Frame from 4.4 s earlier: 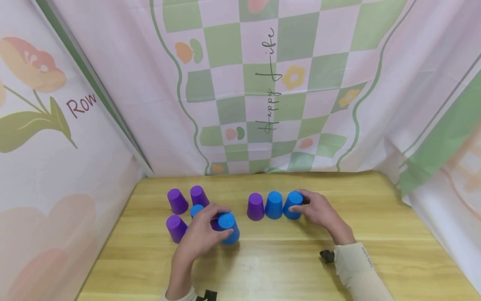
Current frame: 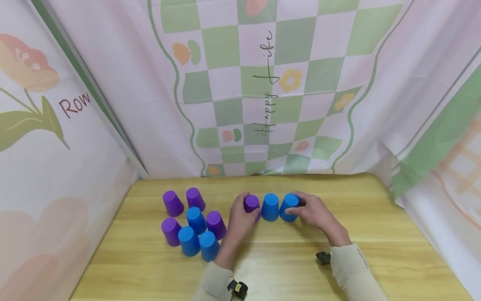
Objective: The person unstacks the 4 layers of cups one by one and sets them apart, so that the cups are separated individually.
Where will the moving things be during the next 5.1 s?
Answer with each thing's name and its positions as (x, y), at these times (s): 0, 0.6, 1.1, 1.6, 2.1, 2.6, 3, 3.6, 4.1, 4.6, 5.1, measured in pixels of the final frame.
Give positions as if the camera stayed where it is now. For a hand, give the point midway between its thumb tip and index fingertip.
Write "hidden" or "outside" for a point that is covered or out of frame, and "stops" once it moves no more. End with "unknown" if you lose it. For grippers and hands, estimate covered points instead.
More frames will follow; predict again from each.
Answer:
purple plastic cup: (252, 207) (252, 207) (253, 209) (250, 214) (247, 220) (242, 226) (241, 232) (236, 233) (236, 233) (232, 231) (232, 231)
left hand: (263, 201) (263, 201) (263, 202) (261, 206) (259, 211) (254, 218) (252, 223) (247, 226) (247, 223) (251, 214) (267, 203)

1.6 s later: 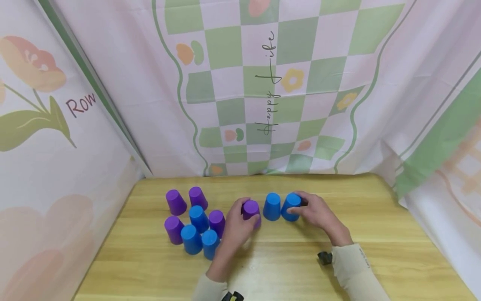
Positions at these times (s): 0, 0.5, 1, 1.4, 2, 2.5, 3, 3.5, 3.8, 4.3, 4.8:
purple plastic cup: (252, 213) (249, 219) (244, 225) (243, 230) (238, 231) (237, 231) (233, 229) stops
left hand: (263, 205) (260, 210) (256, 217) (254, 222) (249, 225) (249, 222) (253, 213) (269, 202) (277, 200) (281, 199) (281, 199)

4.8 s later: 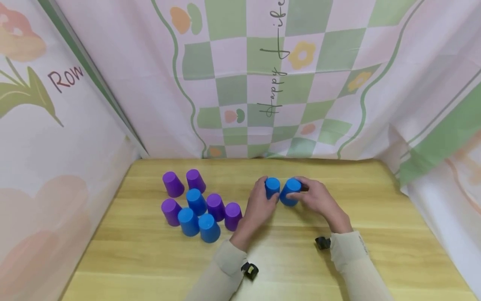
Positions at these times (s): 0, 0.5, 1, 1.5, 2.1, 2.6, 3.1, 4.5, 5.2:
blue plastic cup: (272, 188) (272, 189) (269, 190) (268, 190) (269, 193) (269, 197) (269, 202) (240, 243) (232, 238)
left hand: (281, 183) (282, 184) (279, 185) (278, 185) (279, 187) (280, 192) (281, 197) (254, 240) (244, 232)

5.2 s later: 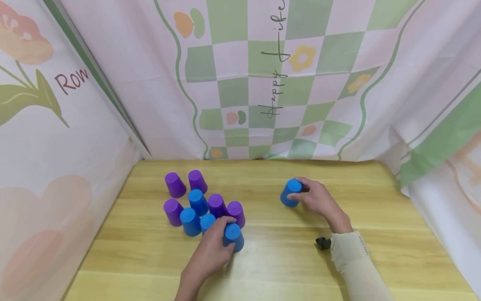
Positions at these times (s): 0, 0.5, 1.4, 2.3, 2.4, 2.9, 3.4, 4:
blue plastic cup: (291, 192) (291, 192) (291, 192) (292, 191) (294, 191) (287, 188) (268, 184) (243, 185)
left hand: (245, 232) (248, 227) (297, 204) (302, 189) (303, 189) (297, 186) (277, 184) (251, 185)
right hand: (300, 188) (299, 188) (297, 189) (322, 188) (323, 188) (322, 187) (319, 188) (317, 190)

